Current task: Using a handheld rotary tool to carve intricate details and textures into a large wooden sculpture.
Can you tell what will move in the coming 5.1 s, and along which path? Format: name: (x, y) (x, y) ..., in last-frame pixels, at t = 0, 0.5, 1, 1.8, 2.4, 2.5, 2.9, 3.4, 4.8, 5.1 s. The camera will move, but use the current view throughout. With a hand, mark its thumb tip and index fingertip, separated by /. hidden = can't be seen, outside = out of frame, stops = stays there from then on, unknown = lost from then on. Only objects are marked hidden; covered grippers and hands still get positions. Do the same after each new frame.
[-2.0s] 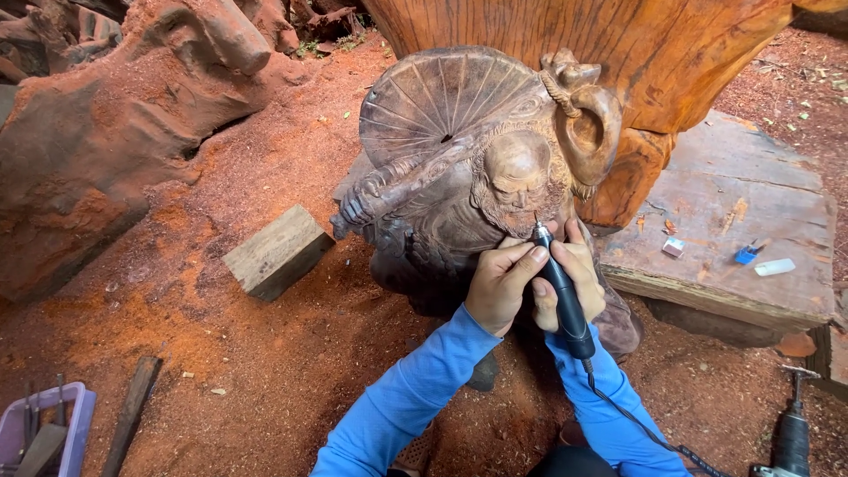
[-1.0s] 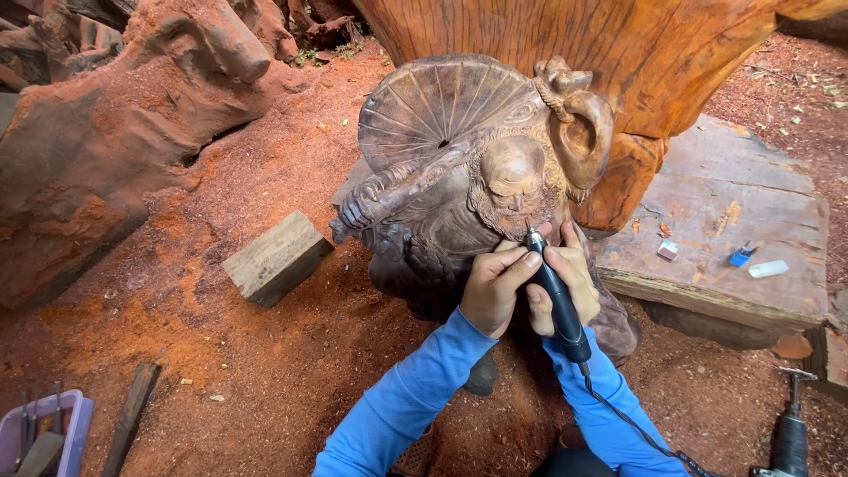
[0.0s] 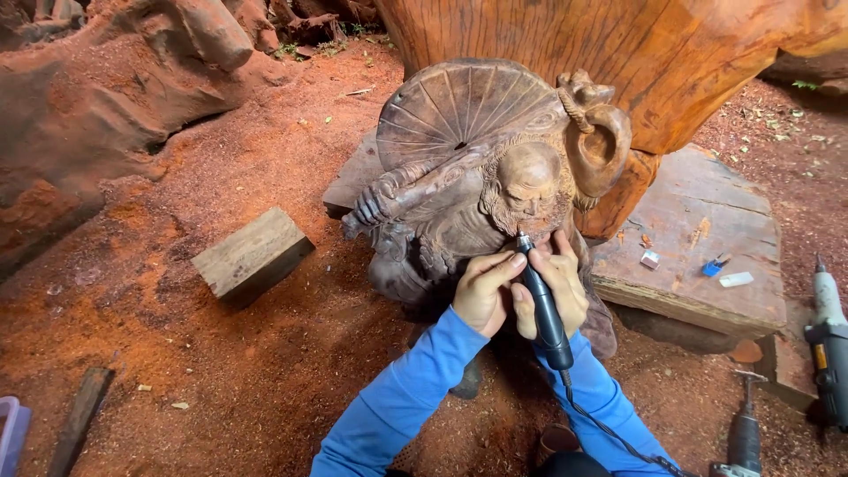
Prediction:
black rotary carving handpiece: (545, 305) (548, 304) (566, 382) (483, 386) (485, 379) (507, 383) (582, 367) (551, 303) (545, 297) (544, 297)
left hand: (532, 254)/(541, 258) (533, 254)/(541, 257) (547, 334)/(555, 331) (473, 328)/(495, 340) (464, 323)/(485, 334) (486, 328)/(507, 335) (575, 312)/(597, 318) (531, 252)/(545, 250) (529, 248)/(542, 244) (529, 246)/(543, 242)
right hand: (515, 286)/(531, 256) (517, 284)/(532, 254) (532, 382)/(546, 332) outside/(587, 459) outside outside/(602, 464) (542, 394)/(581, 329) (525, 289)/(546, 253) (520, 274)/(543, 243) (520, 275)/(543, 244)

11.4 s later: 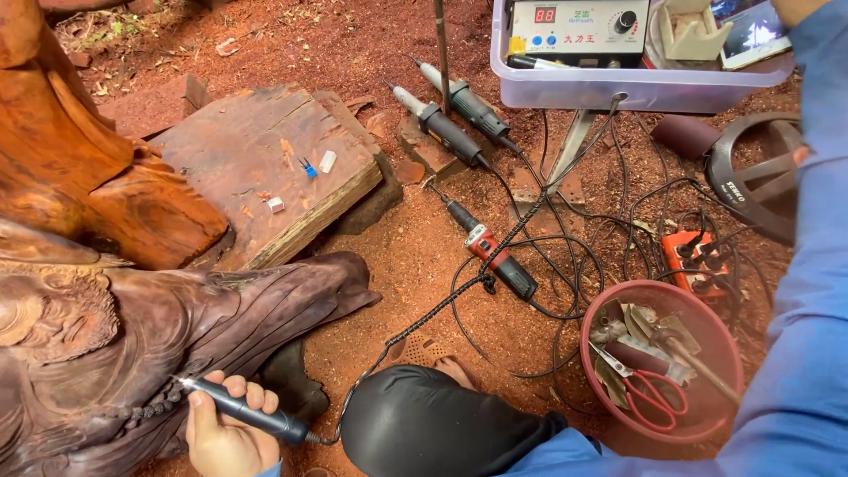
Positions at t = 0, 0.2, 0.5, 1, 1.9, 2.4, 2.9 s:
black rotary carving handpiece: (246, 412) (247, 398) (328, 360) outside (687, 12) (687, 12) hidden
left hand: (195, 392)/(221, 378) (192, 389)/(215, 370) (285, 353)/(304, 338) (378, 377)/(386, 349) (364, 387)/(370, 356) (357, 401)/(362, 370) outside

